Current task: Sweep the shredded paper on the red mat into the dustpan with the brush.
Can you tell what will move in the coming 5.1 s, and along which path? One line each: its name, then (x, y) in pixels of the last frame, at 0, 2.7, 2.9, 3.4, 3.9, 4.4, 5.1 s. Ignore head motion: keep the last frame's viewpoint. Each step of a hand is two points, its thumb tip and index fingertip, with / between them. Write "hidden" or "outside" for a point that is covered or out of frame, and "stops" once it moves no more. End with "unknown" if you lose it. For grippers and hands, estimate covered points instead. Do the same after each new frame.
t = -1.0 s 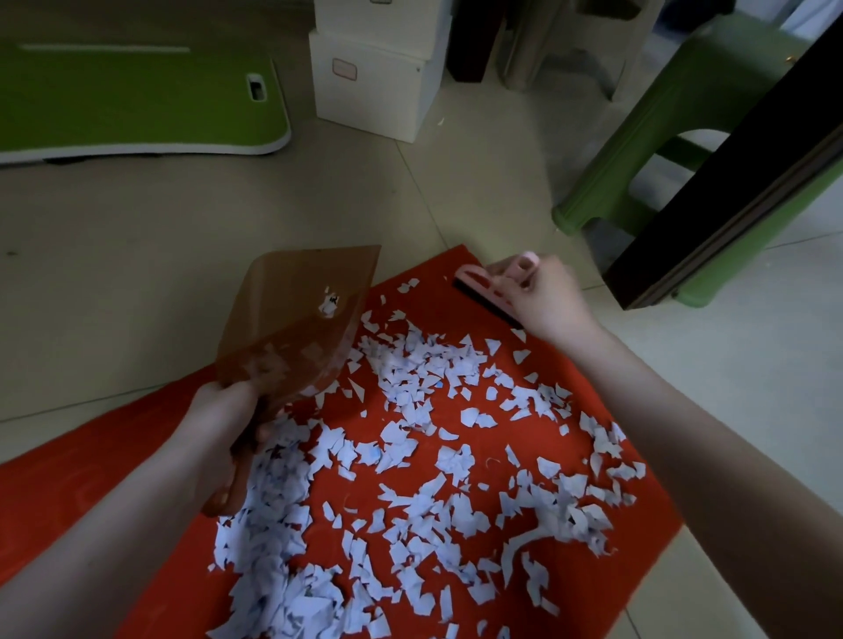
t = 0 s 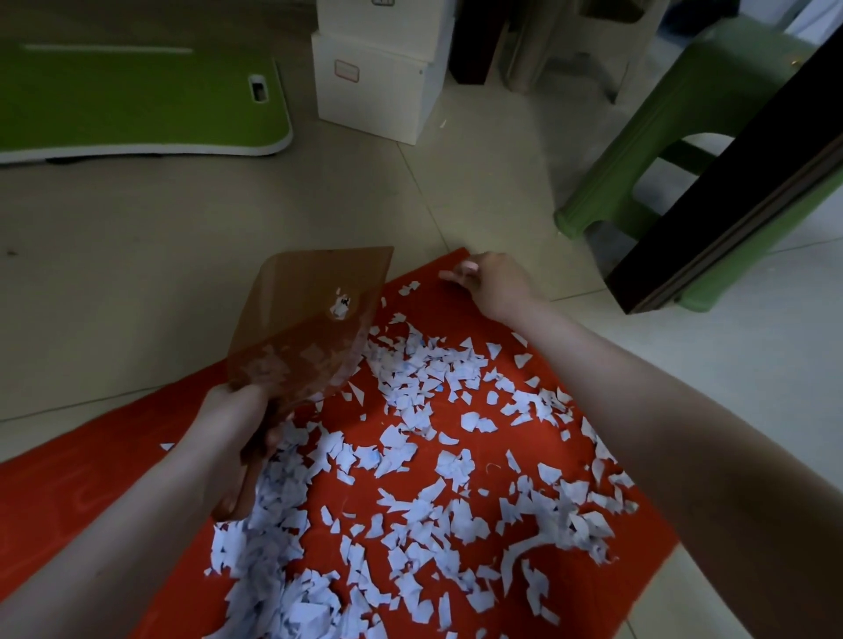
translucent brown dustpan: (308, 329) (310, 332) (304, 333) (300, 330) (288, 331) (276, 333) (262, 321)
pink hand brush: (466, 275) (445, 279) (444, 273) (428, 279) (424, 270) (443, 253) (410, 264)
right hand: (447, 274)/(455, 287) (447, 238)/(450, 260) (459, 235)/(458, 246) (419, 247)/(424, 267) (416, 238)/(424, 265) (432, 223)/(438, 236) (395, 230)/(410, 242)

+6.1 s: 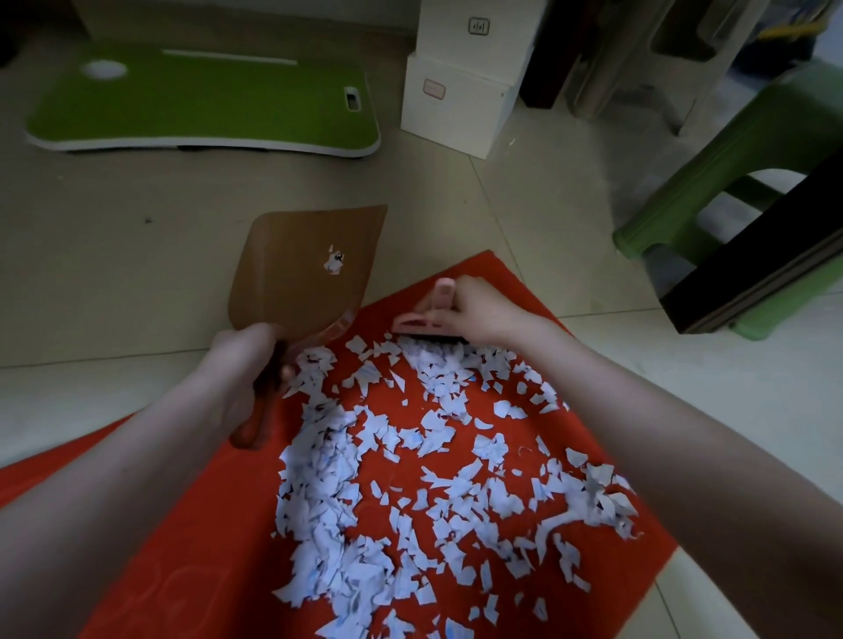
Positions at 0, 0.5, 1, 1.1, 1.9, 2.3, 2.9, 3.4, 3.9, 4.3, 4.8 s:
translucent brown dustpan: (303, 278) (292, 271) (278, 283) (283, 284) (295, 287) (297, 283) (355, 297) (397, 311) (406, 317) (419, 319) (453, 335)
pink hand brush: (432, 320) (422, 291) (418, 345) (427, 321) (418, 308) (413, 352) (554, 313) (537, 341) (543, 370) (608, 381) (639, 390)
shredded white paper: (443, 469) (440, 473) (435, 479) (433, 482) (429, 485) (430, 487) (437, 485) (447, 493) (447, 493) (446, 492) (453, 498)
left hand: (283, 334)/(288, 343) (272, 331)/(275, 337) (259, 341)/(264, 347) (263, 343)/(268, 348) (272, 346)/(275, 350) (268, 345)/(273, 350) (328, 354)/(329, 357) (366, 365)/(369, 370) (374, 372)/(378, 381) (382, 374)/(388, 382) (408, 389)/(417, 402)
right hand: (427, 314)/(418, 315) (422, 282)/(418, 282) (419, 338)/(404, 335) (428, 311)/(413, 308) (413, 294)/(405, 296) (410, 341)/(396, 341) (563, 302)/(559, 302) (544, 326)/(530, 315) (549, 345)/(538, 341) (614, 353)/(608, 367) (653, 364)/(642, 366)

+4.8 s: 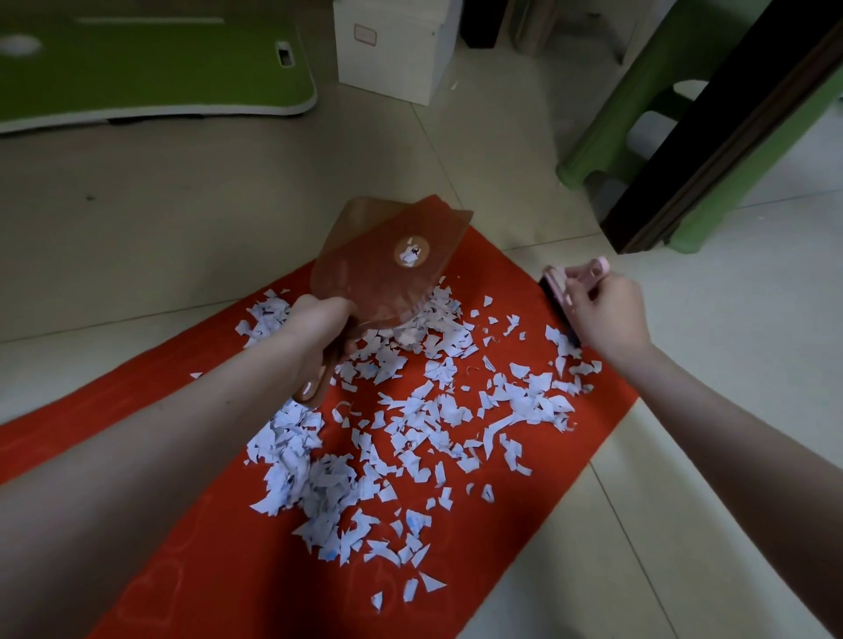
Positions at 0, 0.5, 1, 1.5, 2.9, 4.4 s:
translucent brown dustpan: (385, 264) (397, 267) (403, 273) (401, 274) (400, 266) (410, 273)
pink hand brush: (564, 299) (566, 301) (556, 336) (554, 347) (514, 376) (559, 335)
shredded white paper: (402, 408) (406, 413) (407, 415) (405, 415) (398, 423) (391, 426)
left hand: (350, 317)/(358, 326) (364, 319)/(369, 328) (368, 320)/(371, 327) (370, 321)/(374, 330) (363, 315)/(370, 324) (373, 322)/(376, 329)
right hand: (571, 272)/(567, 278) (584, 274)/(569, 272) (580, 307)/(564, 309) (562, 321)/(549, 324) (529, 351)/(514, 343) (578, 314)/(567, 307)

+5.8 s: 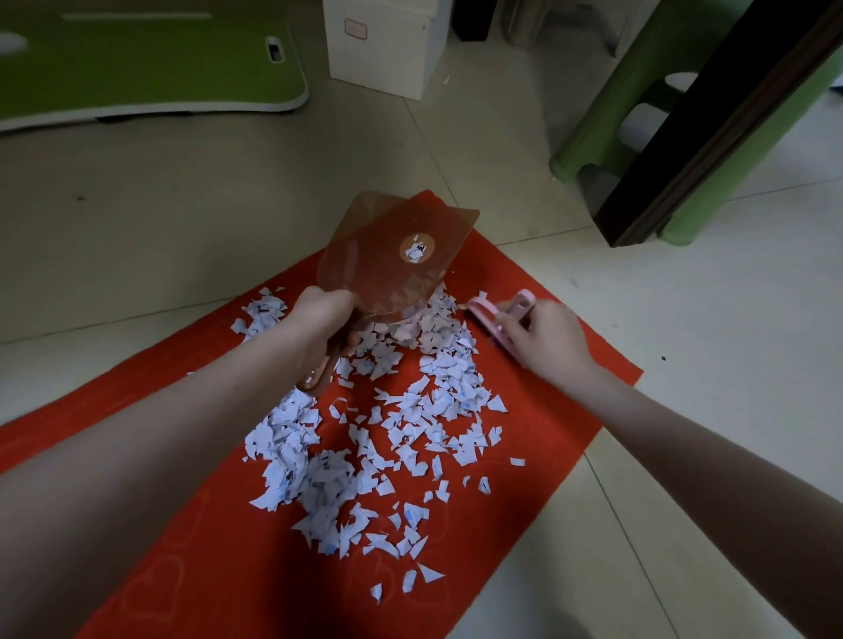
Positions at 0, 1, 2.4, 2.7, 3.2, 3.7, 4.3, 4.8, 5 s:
translucent brown dustpan: (390, 258) (368, 255) (369, 256) (371, 260) (380, 256) (405, 266) (385, 260) (369, 261) (372, 258)
pink hand brush: (497, 324) (500, 275) (525, 323) (530, 311) (532, 305) (575, 324) (566, 316) (567, 305) (558, 322)
left hand: (356, 310)/(362, 318) (338, 307)/(346, 314) (337, 308)/(344, 315) (339, 313)/(346, 322) (379, 300)/(370, 314) (392, 308)/(381, 319) (373, 306)/(369, 317) (354, 305)/(350, 318) (356, 304)/(354, 315)
right hand: (498, 306)/(505, 324) (502, 260)/(525, 285) (531, 311)/(534, 326) (548, 293)/(536, 290) (559, 285)/(545, 280) (532, 332)/(539, 339) (515, 314)/(522, 314) (521, 310)/(520, 301) (521, 321)/(515, 324)

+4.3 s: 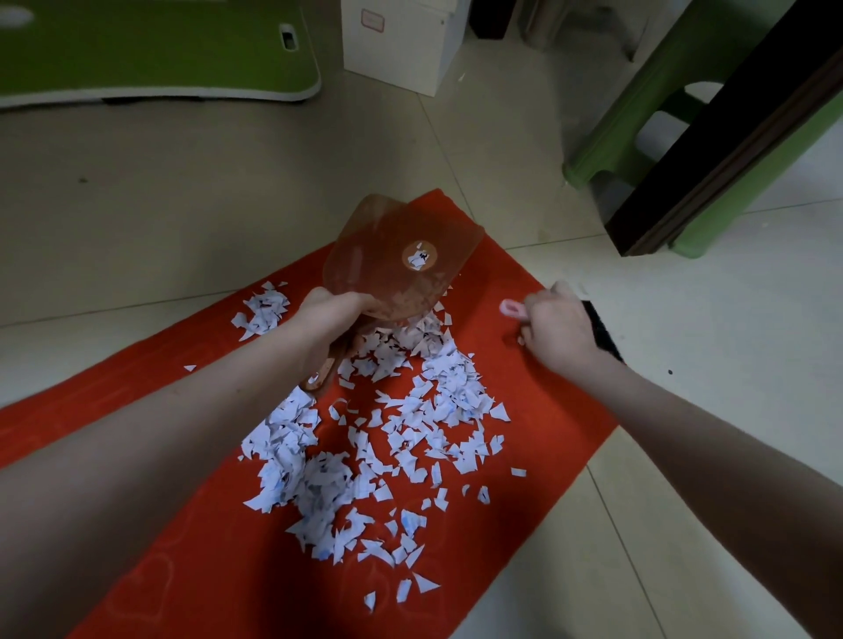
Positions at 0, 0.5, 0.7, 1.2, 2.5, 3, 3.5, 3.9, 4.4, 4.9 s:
translucent brown dustpan: (395, 261) (379, 261) (382, 258) (377, 259) (345, 244) (333, 226) (330, 220) (318, 215) (303, 220) (309, 226)
pink hand brush: (577, 327) (578, 315) (568, 332) (528, 335) (492, 257) (482, 239) (451, 256) (444, 196) (446, 245) (421, 207)
left hand: (380, 307)/(376, 319) (361, 305)/(357, 318) (364, 304)/(360, 316) (356, 304)/(351, 317) (333, 297)/(331, 306) (324, 275)/(324, 285) (319, 270)/(320, 280) (309, 267)/(310, 276) (295, 271)/(297, 280) (300, 274)/(303, 285)
right hand: (524, 321)/(531, 322) (531, 318)/(530, 309) (530, 329)/(523, 331) (468, 324)/(471, 324) (481, 233)/(499, 264) (479, 220)/(483, 230) (456, 241)/(450, 237) (431, 175)/(449, 200) (444, 229)/(442, 234) (407, 202)/(431, 218)

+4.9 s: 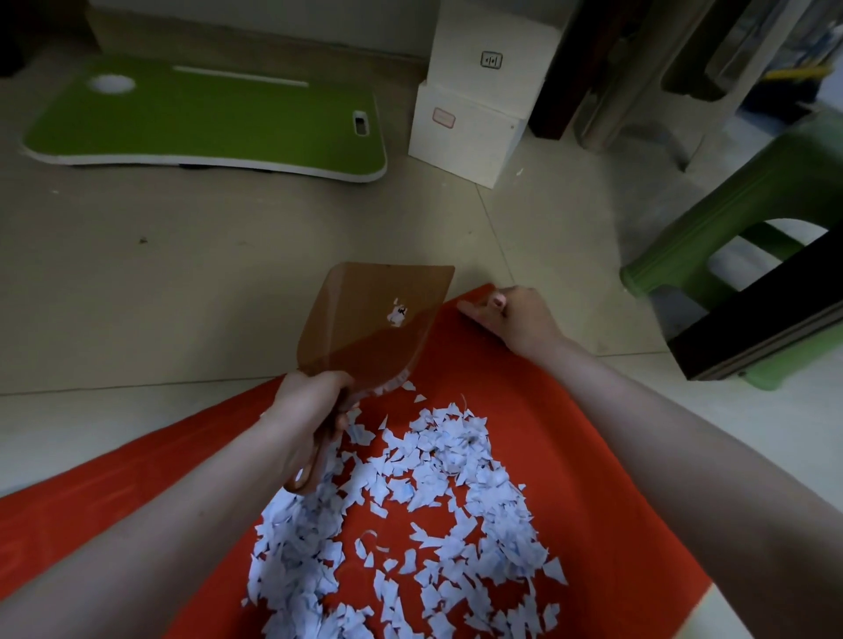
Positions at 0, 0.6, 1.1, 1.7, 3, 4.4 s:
translucent brown dustpan: (369, 329) (361, 322) (357, 326) (360, 336) (344, 308) (347, 313)
pink hand brush: (485, 315) (494, 302) (512, 314) (497, 374) (468, 396) (515, 300)
left hand: (351, 381)/(352, 394) (346, 374)/(348, 387) (341, 377)/(341, 392) (342, 385)/(344, 395) (390, 388)/(371, 389) (360, 398)/(339, 397)
right hand: (470, 307)/(495, 328) (480, 295)/(483, 308) (508, 295)/(510, 304) (494, 351)/(492, 350) (523, 380)/(507, 372) (508, 286)/(512, 298)

